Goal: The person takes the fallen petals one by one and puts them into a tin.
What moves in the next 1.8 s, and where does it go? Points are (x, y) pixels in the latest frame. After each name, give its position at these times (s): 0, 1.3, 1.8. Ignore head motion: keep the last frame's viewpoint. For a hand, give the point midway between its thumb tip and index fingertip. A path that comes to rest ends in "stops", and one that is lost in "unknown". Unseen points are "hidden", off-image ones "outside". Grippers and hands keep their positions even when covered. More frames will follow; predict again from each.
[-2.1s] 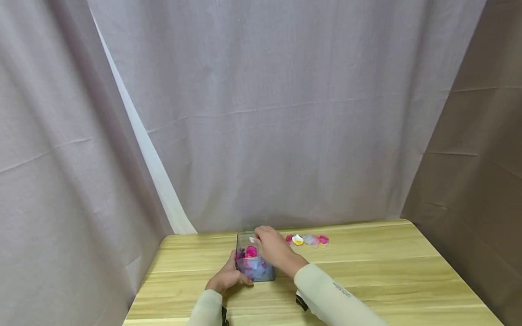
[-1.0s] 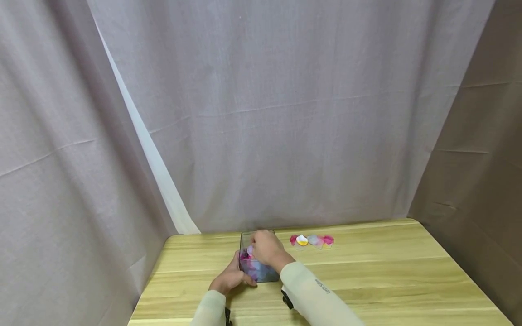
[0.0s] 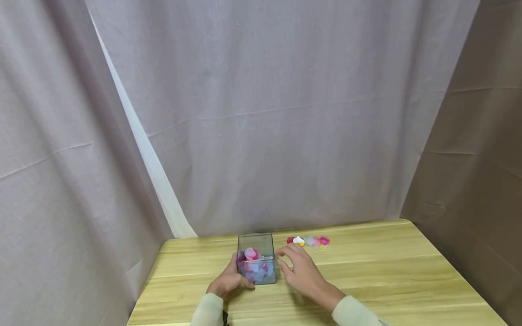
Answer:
pale lilac-white petal: hidden (297, 241) (288, 234)
right hand: (286, 256) (307, 247) (297, 235)

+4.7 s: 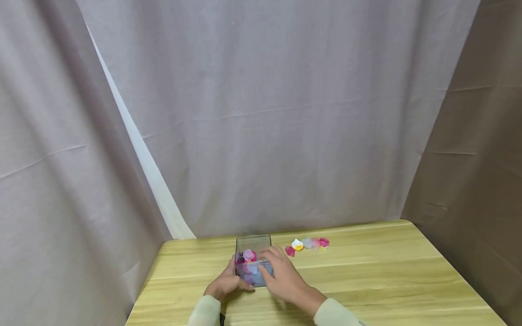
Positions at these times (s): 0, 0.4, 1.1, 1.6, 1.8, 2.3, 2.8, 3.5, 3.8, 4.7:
white and yellow petal: (297, 245) (297, 245) (296, 245) (301, 244) (301, 242) (286, 244) (251, 244) (247, 258) stops
right hand: (267, 260) (297, 253) (306, 248) (307, 244) (307, 241) (294, 245) (259, 245) (256, 247) (257, 247) (273, 263)

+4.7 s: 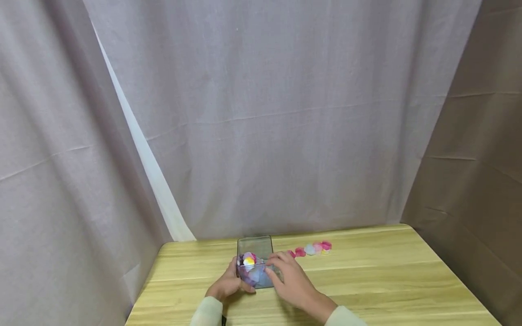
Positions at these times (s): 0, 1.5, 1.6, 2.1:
deep pink petal: (291, 254) (293, 245) (292, 243) (280, 239)
right hand: (274, 266) (301, 247) (301, 244) (289, 240)

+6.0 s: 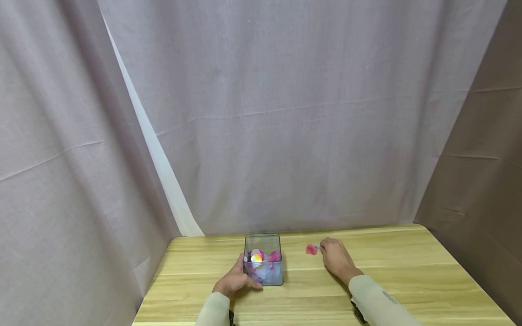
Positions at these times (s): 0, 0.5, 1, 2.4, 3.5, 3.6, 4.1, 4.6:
pale blue petal: (320, 247) (314, 233) (287, 245) (262, 251) (268, 255) stops
right hand: (329, 248) (327, 235) (299, 247) (271, 248) (277, 255) (283, 261) (311, 254) (319, 253)

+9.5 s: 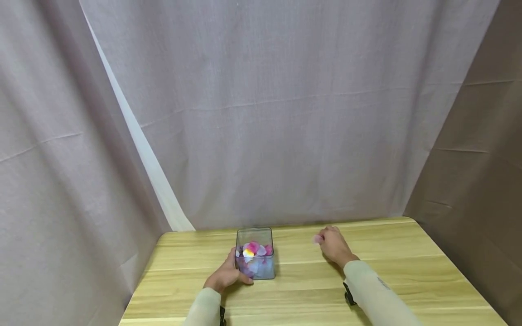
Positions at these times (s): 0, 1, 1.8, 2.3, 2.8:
light pink petal: (318, 239) (290, 238) (252, 238) (249, 248) (247, 250)
right hand: (327, 239) (300, 236) (260, 238) stops

